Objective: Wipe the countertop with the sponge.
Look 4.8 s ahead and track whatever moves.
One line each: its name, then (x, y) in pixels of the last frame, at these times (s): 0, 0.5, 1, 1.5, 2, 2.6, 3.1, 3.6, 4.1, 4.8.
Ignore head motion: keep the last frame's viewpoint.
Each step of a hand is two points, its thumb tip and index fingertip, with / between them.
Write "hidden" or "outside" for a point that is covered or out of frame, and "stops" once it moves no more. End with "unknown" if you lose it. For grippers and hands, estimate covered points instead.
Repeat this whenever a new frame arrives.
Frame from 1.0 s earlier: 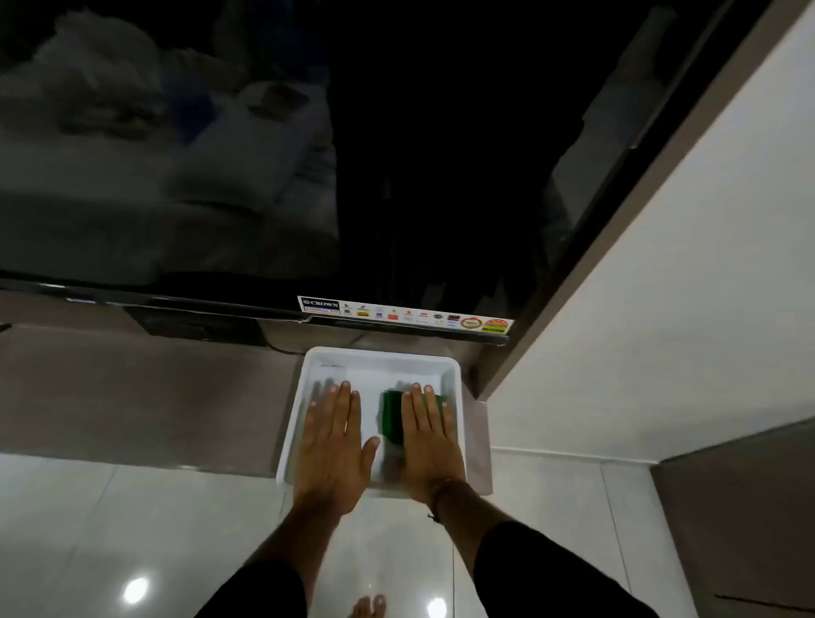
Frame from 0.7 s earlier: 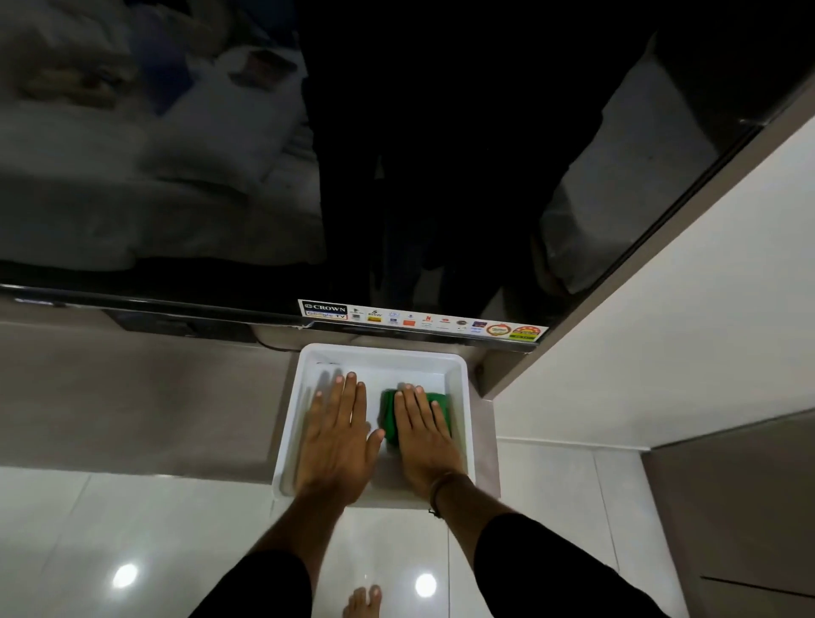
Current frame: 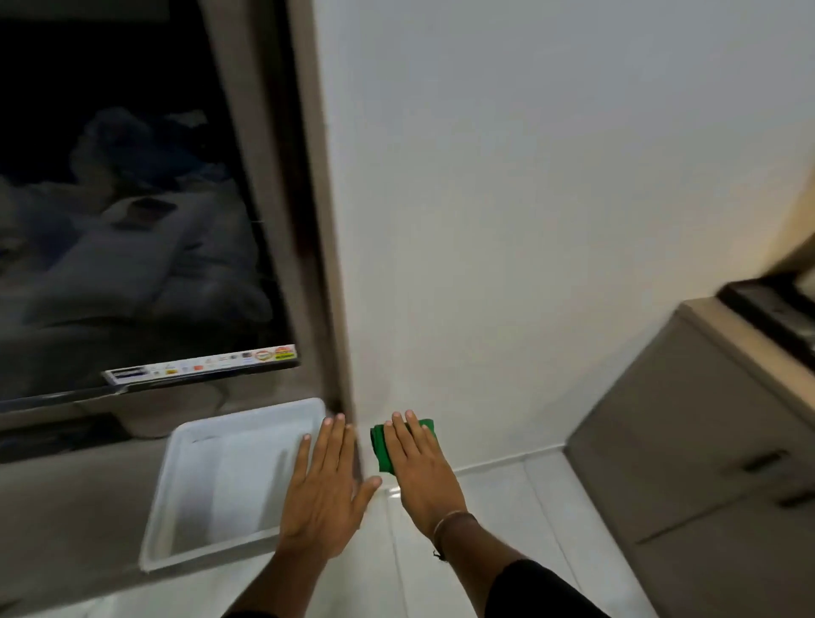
green sponge: (401, 445) (782, 522) outside outside outside outside outside outside outside outside
left hand: (380, 473)/(349, 433) (760, 538)/(716, 471) outside outside outside outside stops
right hand: (407, 464)/(394, 415) (809, 559)/(812, 490) outside outside outside outside outside outside outside outside

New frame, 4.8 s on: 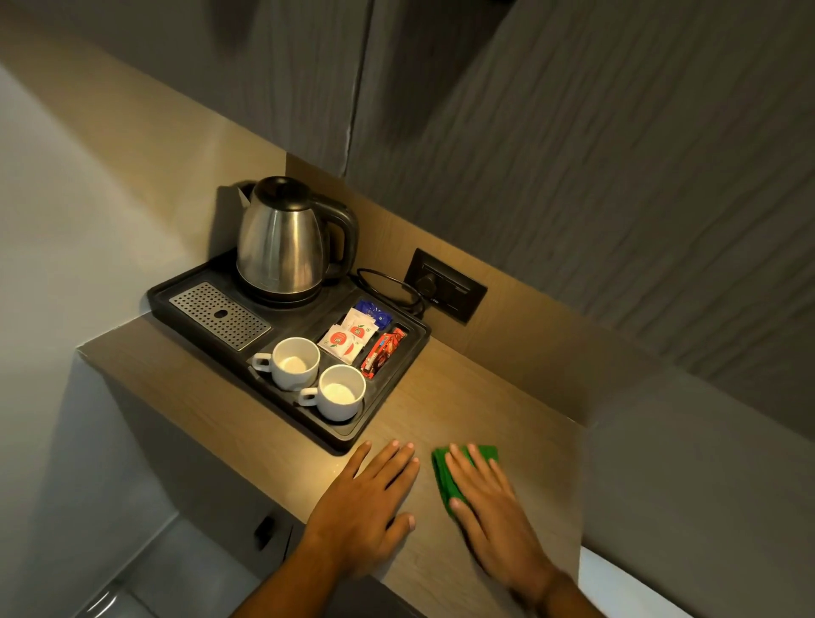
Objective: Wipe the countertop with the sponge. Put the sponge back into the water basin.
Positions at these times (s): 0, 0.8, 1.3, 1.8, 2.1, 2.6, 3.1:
green sponge: (465, 474) (478, 507) (488, 542) outside outside hidden hidden
left hand: (416, 511)/(419, 455) (414, 515)/(414, 459) (400, 527)/(395, 464) outside unknown
right hand: (457, 497)/(454, 456) (450, 513)/(466, 472) (465, 559)/(483, 500) outside outside unknown

